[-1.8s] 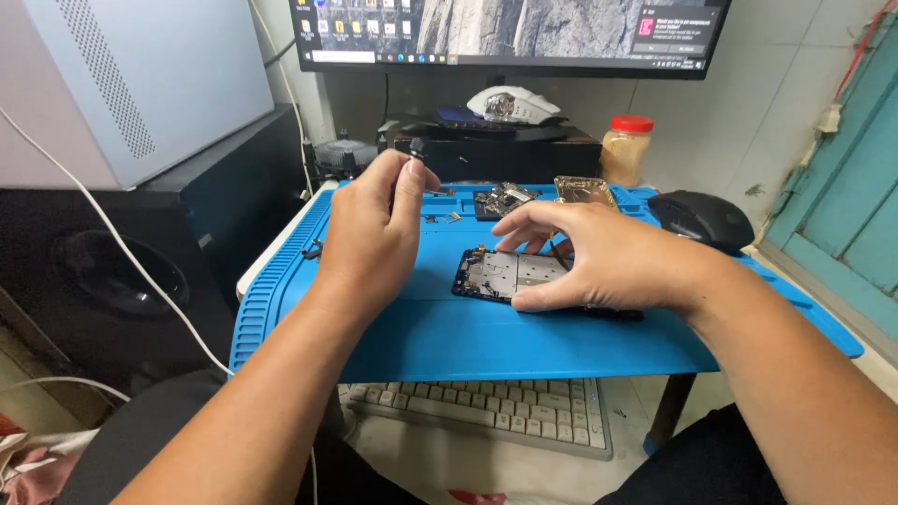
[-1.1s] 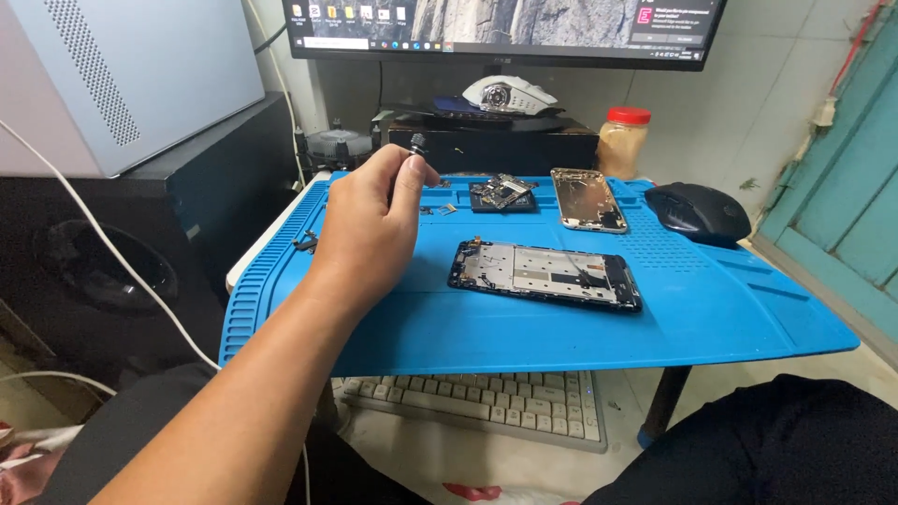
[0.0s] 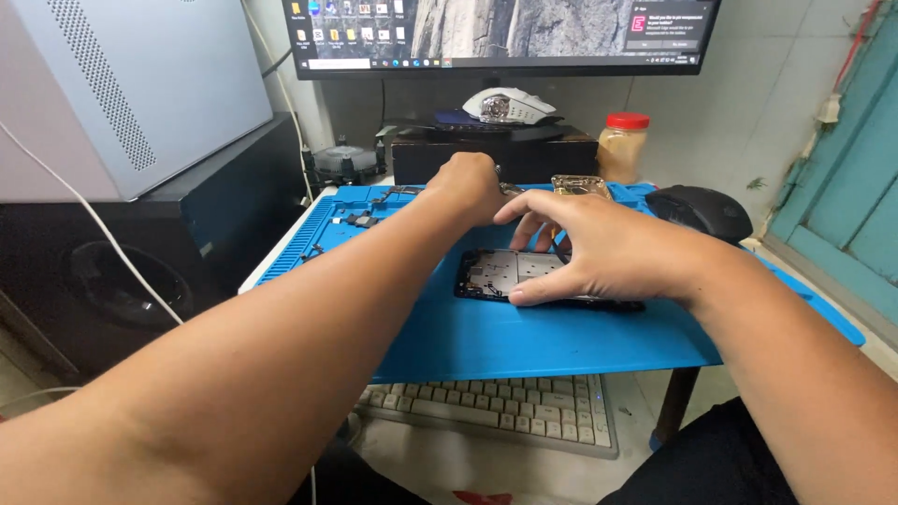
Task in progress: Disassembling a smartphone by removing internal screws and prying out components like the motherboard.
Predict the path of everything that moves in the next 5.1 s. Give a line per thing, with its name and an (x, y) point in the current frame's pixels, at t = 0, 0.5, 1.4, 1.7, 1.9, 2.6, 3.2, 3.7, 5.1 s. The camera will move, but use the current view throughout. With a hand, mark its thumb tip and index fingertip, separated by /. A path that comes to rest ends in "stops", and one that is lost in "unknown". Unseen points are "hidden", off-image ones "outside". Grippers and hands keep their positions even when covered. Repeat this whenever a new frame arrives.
black precision screwdriver: hidden hidden (465, 184) (433, 195) (434, 154) hidden hidden hidden hidden
smartphone motherboard: (508, 195) (513, 192) (524, 207) (515, 236) (518, 238) (524, 233) (514, 239) (453, 237) (486, 272)
left hand: (519, 203)/(486, 201) (486, 196)/(493, 192) (524, 191)/(492, 194) (487, 222)/(454, 218) (434, 161)/(451, 179) (493, 223)/(483, 187) (496, 268)/(482, 212) (443, 257)/(433, 222) (475, 290)/(466, 255)
right hand: (512, 299)/(495, 227) (511, 269)/(504, 227) (544, 190)/(540, 162) (531, 213)/(520, 171) (527, 216)/(516, 174) (535, 212)/(525, 177) (525, 215)/(509, 188) (529, 245)/(514, 266) (529, 302)/(505, 307)

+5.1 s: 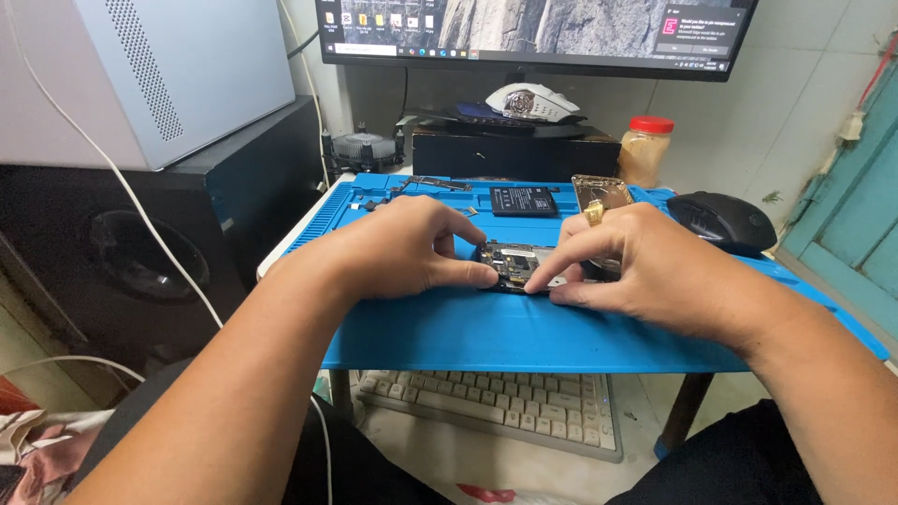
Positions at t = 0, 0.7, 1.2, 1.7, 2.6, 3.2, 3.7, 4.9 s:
black precision screwdriver: hidden hidden hidden hidden hidden (375, 297) (383, 292) (419, 293)
smartphone motherboard: (509, 264) (510, 264) (508, 264) (505, 264) (510, 264) (528, 226) (529, 232) (541, 189)
opened smartphone frame with black edges: (561, 272) (561, 272) (561, 272) (561, 272) (561, 268) (573, 259) (562, 300) (544, 256)
left hand: (497, 281)/(485, 247) (499, 282)/(482, 247) (492, 277)/(483, 249) (493, 278)/(487, 248) (495, 280)/(485, 251) (497, 232)/(501, 205) (501, 215)/(493, 192) (498, 188)/(501, 187)
right hand: (549, 296)/(524, 301) (554, 296)/(529, 286) (550, 294)/(523, 283) (546, 295)/(515, 283) (526, 305)/(505, 245) (515, 278)/(523, 191) (528, 233)/(518, 236) (535, 184)/(527, 175)

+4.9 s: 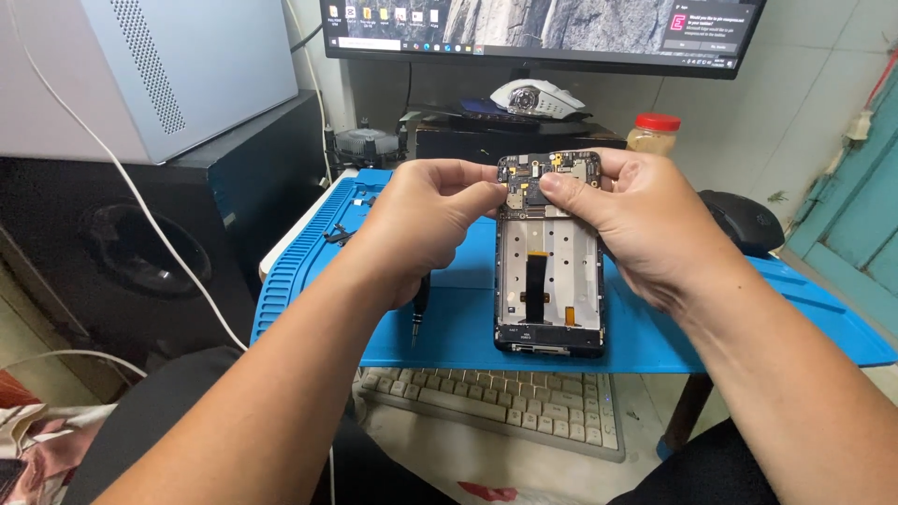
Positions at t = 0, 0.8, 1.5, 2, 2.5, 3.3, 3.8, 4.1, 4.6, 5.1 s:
smartphone motherboard: (547, 187) (543, 189) (542, 188) (544, 189) (545, 188) (554, 198) (559, 197) (557, 196) (545, 191) (529, 185)
opened smartphone frame with black edges: (550, 254) (551, 258) (555, 256) (557, 258) (559, 258) (562, 267) (563, 268) (558, 267) (539, 259) (530, 254)
left hand: (504, 185)/(506, 184) (500, 198)/(508, 196) (498, 189)/(505, 202) (501, 188)/(513, 204) (506, 186)/(512, 199) (519, 195)/(512, 198) (523, 194)/(516, 194) (520, 193)/(516, 194) (519, 189)/(512, 194) (519, 191)/(504, 192)
right hand: (541, 181)/(533, 172) (540, 187)/(526, 176) (541, 184)/(526, 174) (543, 184)/(535, 180) (543, 184)/(532, 180) (525, 196)/(536, 184) (535, 191)/(560, 182) (532, 190)/(549, 178) (530, 197)/(519, 182) (535, 200)/(520, 183)

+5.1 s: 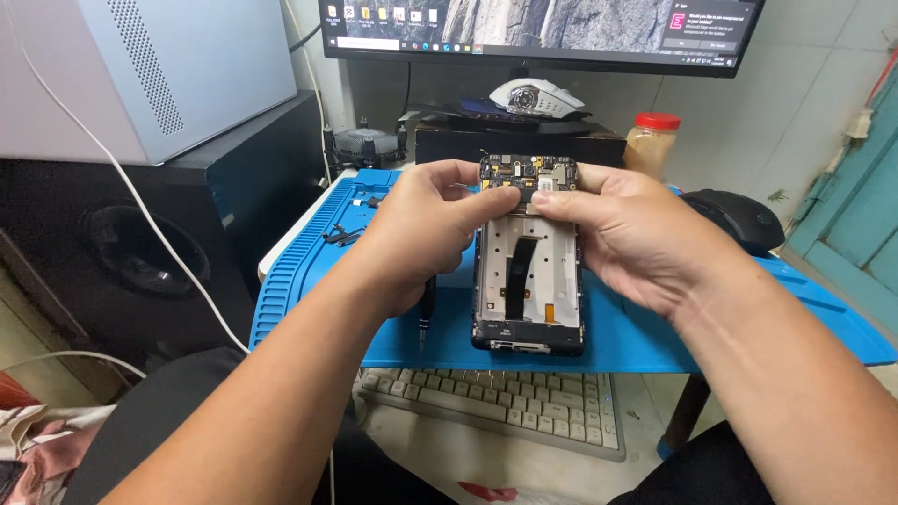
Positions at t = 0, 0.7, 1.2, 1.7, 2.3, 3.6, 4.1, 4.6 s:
smartphone motherboard: (528, 185) (529, 191) (536, 200) (534, 201) (534, 200) (532, 195) (533, 201) (534, 208)
opened smartphone frame with black edges: (529, 254) (526, 259) (532, 271) (531, 273) (532, 273) (533, 265) (533, 270) (534, 276)
left hand: (518, 191)/(503, 192) (516, 196)/(490, 184) (525, 209)/(502, 193) (521, 205)/(502, 197) (518, 205)/(496, 194) (517, 201)/(488, 186) (517, 208)/(494, 193) (524, 215)/(504, 201)
right hand: (534, 200)/(518, 183) (567, 179)/(542, 173) (579, 192)/(554, 185) (578, 191)/(557, 185) (581, 190)/(551, 185) (582, 176)/(548, 179) (575, 185)/(555, 187) (567, 192)/(561, 195)

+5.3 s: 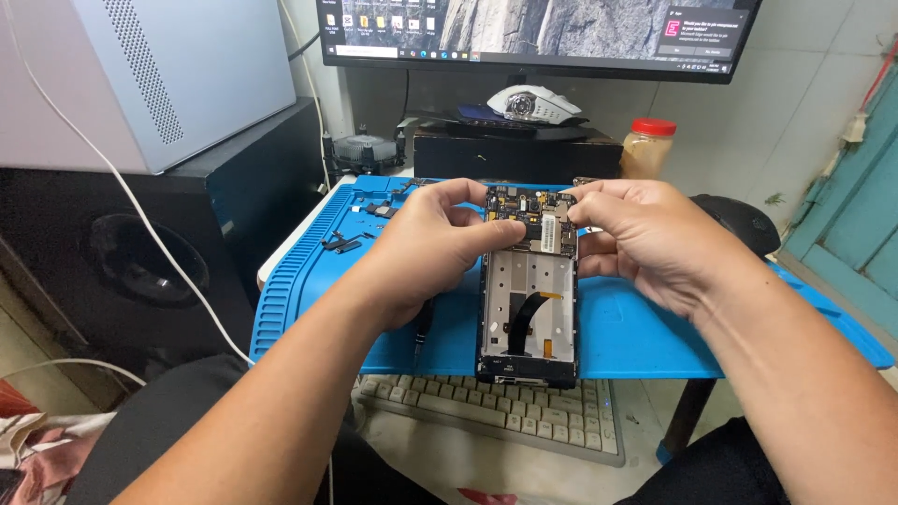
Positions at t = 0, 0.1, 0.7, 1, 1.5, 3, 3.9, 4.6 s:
black precision screwdriver: (425, 317) (425, 317) (427, 313) (426, 307) (435, 231) (423, 251) (435, 239) (423, 232)
smartphone motherboard: (532, 219) (533, 220) (523, 213) (528, 211) (540, 203) (538, 208) (522, 171) (502, 147)
opened smartphone frame with black edges: (529, 286) (530, 286) (523, 276) (527, 274) (551, 259) (546, 263) (532, 226) (513, 201)
left hand: (525, 226)/(506, 215) (525, 230)/(505, 213) (513, 217)/(496, 205) (506, 206)/(490, 207) (405, 143)/(419, 99) (424, 135)/(432, 172) (490, 196)/(495, 204) (468, 176)/(476, 184)
right hand: (568, 215)/(556, 202) (566, 216)/(554, 206) (542, 228)/(526, 228) (546, 220)/(527, 222) (566, 214)/(546, 212) (567, 216)/(545, 215) (620, 156)/(585, 201) (587, 211)/(558, 179)

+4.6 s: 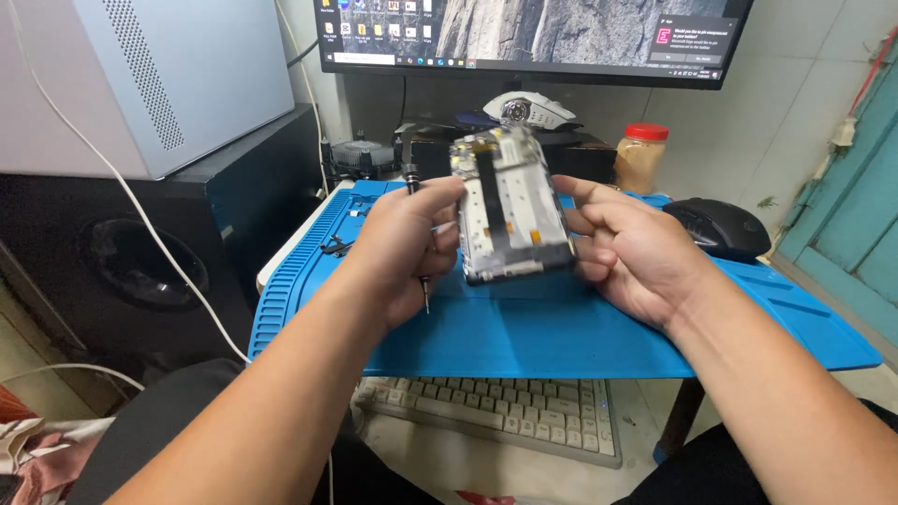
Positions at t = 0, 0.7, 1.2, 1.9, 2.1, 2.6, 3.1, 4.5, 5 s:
black precision screwdriver: (420, 236) (458, 206) hidden hidden hidden hidden (427, 213) (446, 221) (449, 221)
smartphone motherboard: (497, 151) (548, 114) (499, 187) (488, 207) (486, 213) (475, 222) (548, 140) (533, 173) (535, 173)
opened smartphone frame with black edges: (508, 205) (579, 197) (561, 271) (560, 288) (560, 293) (548, 297) (562, 201) (546, 224) (548, 226)
left hand: (464, 180)/(471, 188) (534, 219)/(525, 208) (563, 250)/(567, 229) (537, 237)/(531, 235) (532, 234)/(525, 236) (525, 223)/(513, 236) (478, 184)/(492, 187) (508, 225)/(499, 209) (510, 226)/(500, 209)
right hand: (581, 214)/(553, 183) (598, 188)/(543, 191) (574, 254)/(532, 252) (569, 273)/(504, 290) (571, 278)/(501, 299) (561, 285)/(504, 290) (565, 191)/(536, 196) (556, 216)/(536, 210) (551, 217)/(531, 205)

